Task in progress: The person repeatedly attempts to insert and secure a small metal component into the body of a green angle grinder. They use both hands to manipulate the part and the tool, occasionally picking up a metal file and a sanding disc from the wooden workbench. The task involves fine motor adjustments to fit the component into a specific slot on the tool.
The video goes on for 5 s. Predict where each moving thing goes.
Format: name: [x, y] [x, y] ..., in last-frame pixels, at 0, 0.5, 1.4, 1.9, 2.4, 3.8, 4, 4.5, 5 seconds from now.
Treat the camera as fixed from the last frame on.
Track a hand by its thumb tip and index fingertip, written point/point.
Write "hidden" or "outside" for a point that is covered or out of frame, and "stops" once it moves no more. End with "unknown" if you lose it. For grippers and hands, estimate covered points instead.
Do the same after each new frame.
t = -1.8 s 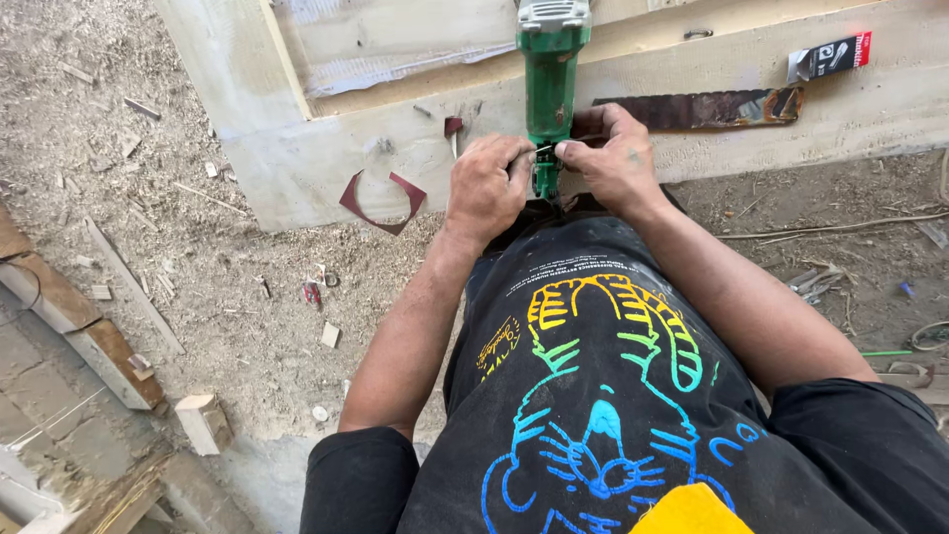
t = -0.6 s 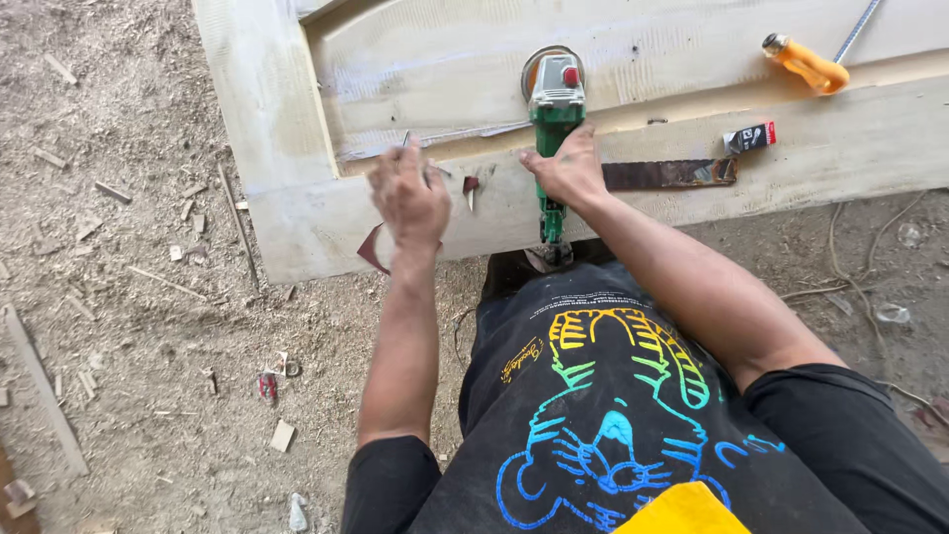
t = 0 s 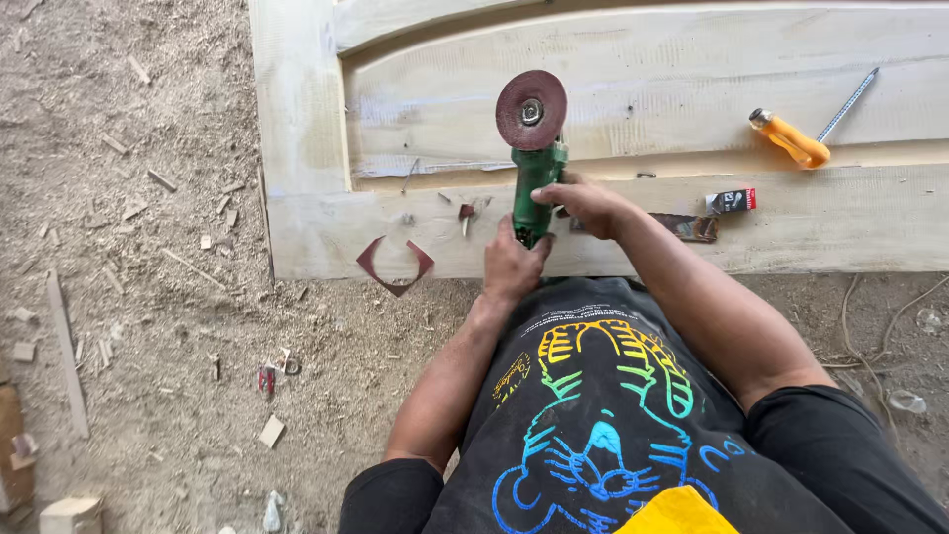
flat rusty metal file: [667, 227] [667, 227] [667, 227] [667, 227] [667, 227] [673, 213] [696, 235] [734, 223] [736, 227]
small metal component (carbon brush): [645, 175] [645, 175] [677, 153] [687, 225] [676, 336] hidden hidden [741, 263] [751, 256]
left hand: [554, 233]/[523, 213] [557, 227]/[511, 212] [616, 241]/[608, 220] [693, 240]/[677, 224] [677, 344]/[680, 335] [646, 250]/[626, 235] [663, 273]/[653, 250] [753, 242]/[758, 236] [755, 225]/[752, 240]
right hand: [538, 191]/[537, 187] [694, 162]/[686, 151] [672, 165]/[662, 154] [690, 219]/[681, 215] [665, 334]/[656, 321] [752, 262]/[752, 258] [737, 261]/[740, 256] [733, 265]/[734, 260] [740, 256]/[745, 252]

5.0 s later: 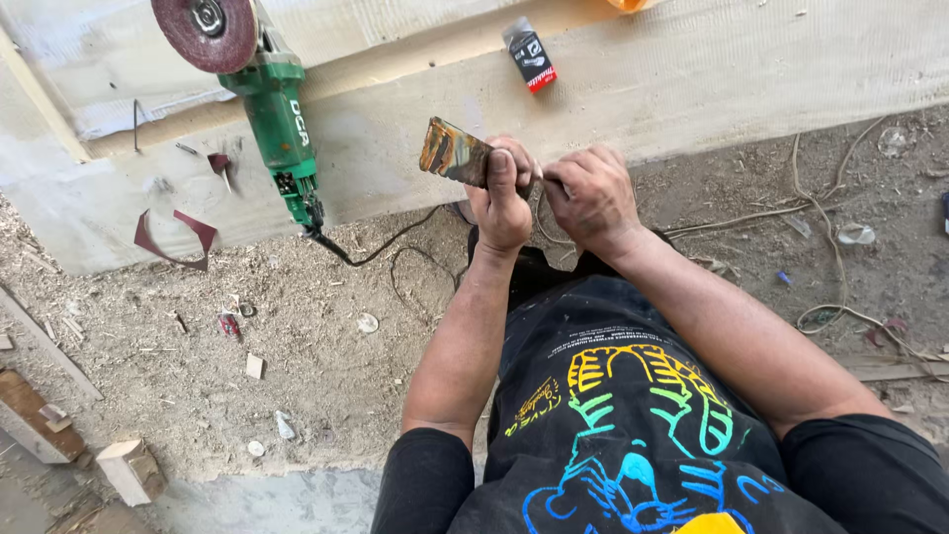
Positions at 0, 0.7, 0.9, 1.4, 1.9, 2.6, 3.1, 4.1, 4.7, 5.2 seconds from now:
green angle grinder: [267, 92] [267, 92] [267, 92] [267, 92] [267, 92] [267, 92] [267, 92] [295, 106] stops
flat rusty metal file: [472, 160] [487, 179] [477, 171] [466, 168] [531, 122] [372, 76] stops
small metal component (carbon brush): [541, 179] [543, 181] [538, 181] hidden hidden hidden hidden [320, 171] [329, 176] [328, 180]
left hand: [500, 151]/[520, 165] [513, 160]/[528, 171] [508, 157]/[525, 162] [509, 158]/[524, 173] [522, 121]/[517, 111] [381, 292]/[384, 285] [297, 279]/[303, 262] [300, 187]/[297, 179] [307, 183]/[304, 176] [310, 188]/[307, 178]
right hand: [544, 177]/[547, 171] [546, 177]/[547, 172] [546, 172]/[548, 170] [545, 169]/[549, 174] [592, 197]/[588, 190] [498, 290]/[493, 290] [385, 267]/[387, 271] [353, 190]/[335, 172] stops

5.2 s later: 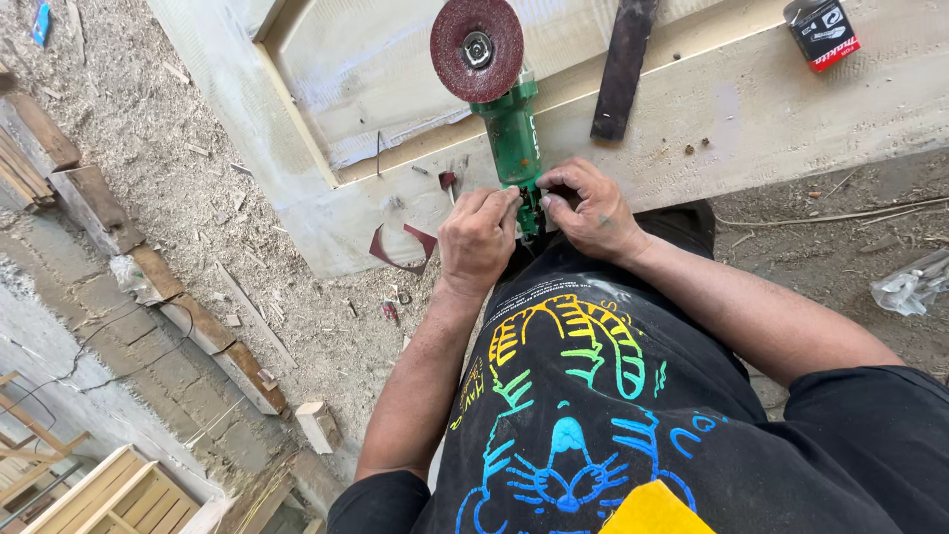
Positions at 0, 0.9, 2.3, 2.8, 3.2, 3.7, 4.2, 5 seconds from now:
green angle grinder: [506, 113] [512, 114] [500, 135] stops
small metal component (carbon brush): [531, 191] [533, 195] hidden hidden [507, 211] [508, 210] hidden hidden
left hand: [515, 202]/[513, 192] [525, 198]/[521, 191] [503, 213]/[504, 198] [506, 213]/[500, 213] [501, 218]/[499, 211] [499, 216]/[495, 207] [498, 210]/[498, 222] [503, 210]/[496, 206]
right hand: [547, 201]/[542, 184] [542, 202]/[546, 185] [529, 222]/[515, 203] [530, 223]/[513, 205] [531, 221]/[514, 204] [534, 226]/[513, 205] [535, 236]/[514, 206] [535, 237]/[512, 207]

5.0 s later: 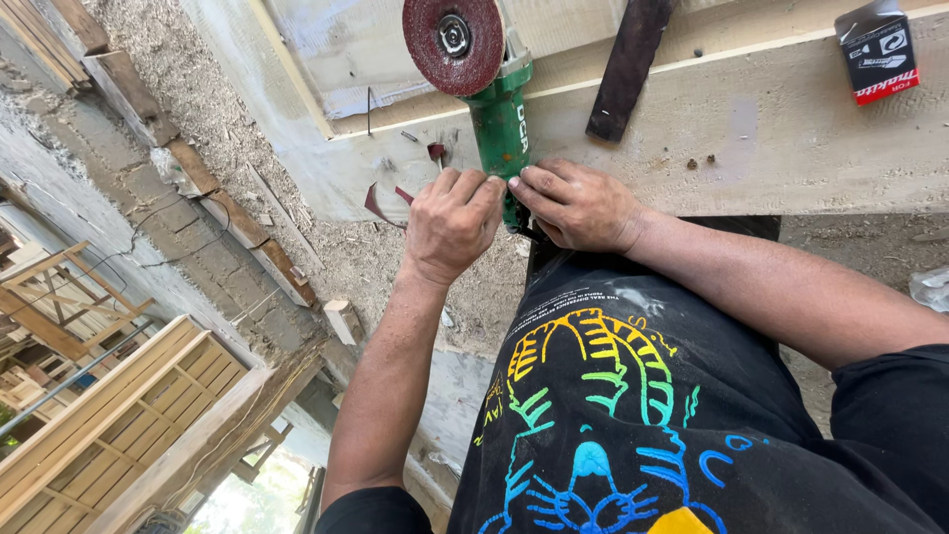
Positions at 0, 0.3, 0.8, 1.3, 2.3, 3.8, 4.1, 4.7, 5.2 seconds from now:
left hand: [500, 189]/[493, 184] [492, 184]/[485, 192] [488, 178]/[492, 187] [475, 185]/[474, 180] [490, 183]/[489, 191] [479, 185]/[480, 190] [488, 205]/[489, 192] [490, 195]/[487, 185] [484, 181]/[486, 192]

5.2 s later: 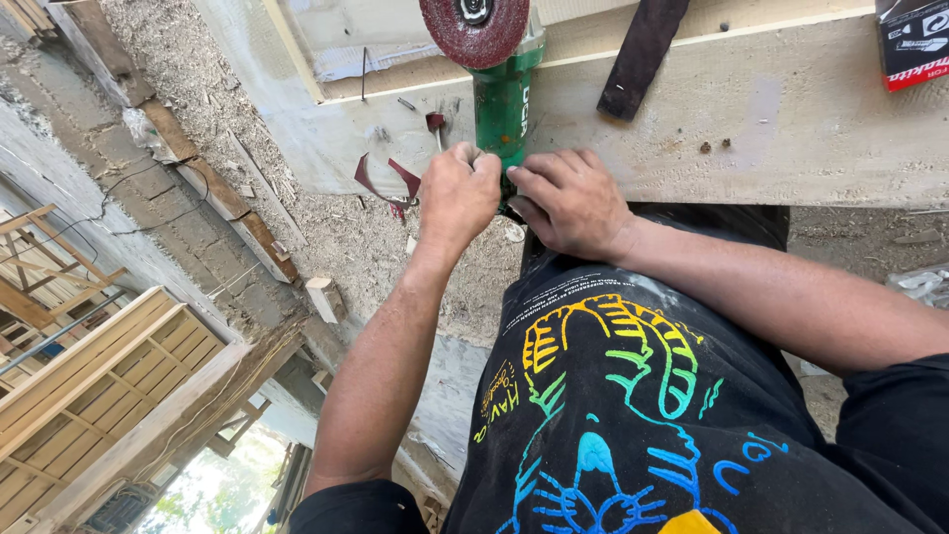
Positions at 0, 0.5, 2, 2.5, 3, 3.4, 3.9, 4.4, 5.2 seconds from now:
green angle grinder: [501, 79] [503, 81] [492, 73] [497, 78] [496, 76] [492, 74] [488, 75] [487, 78] [480, 82]
left hand: [484, 156]/[485, 169] [487, 153]/[482, 173] [490, 160]/[487, 166] [494, 159]/[488, 164] [491, 161]/[482, 166] [487, 162]/[478, 167] [474, 165]/[471, 167] [471, 157]/[468, 155] [479, 183]/[471, 159]
right hand: [518, 200]/[512, 166] [508, 193]/[505, 178] [512, 159]/[487, 151] [511, 171]/[492, 164] [500, 157]/[533, 148] [502, 163]/[527, 145] [501, 161]/[524, 141] [502, 169]/[518, 144] [506, 162]/[503, 153]

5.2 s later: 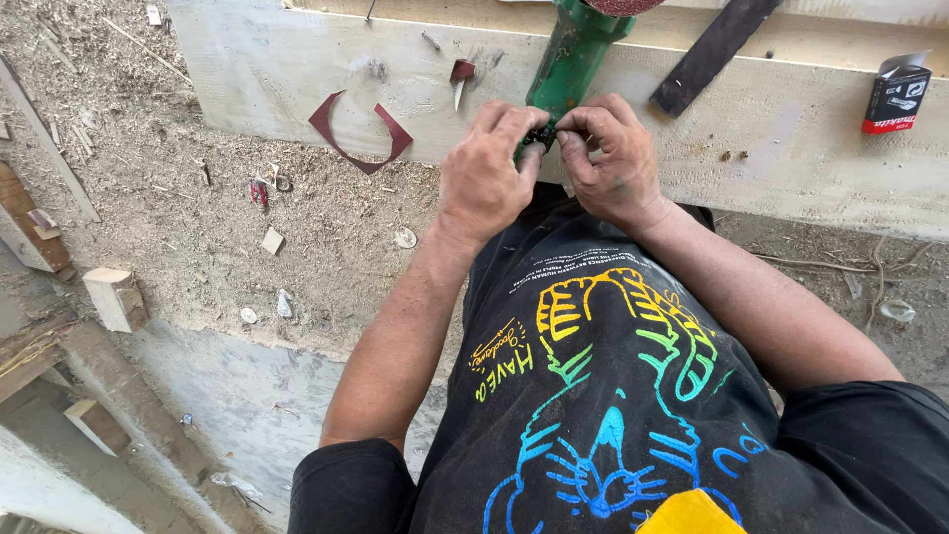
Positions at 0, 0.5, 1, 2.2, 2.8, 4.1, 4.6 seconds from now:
left hand: [537, 150]/[540, 120] [533, 142]/[531, 130] [532, 137]/[527, 134] [533, 141]/[535, 125] [523, 129]/[518, 120] [541, 142]/[538, 132] [519, 137]/[519, 134]

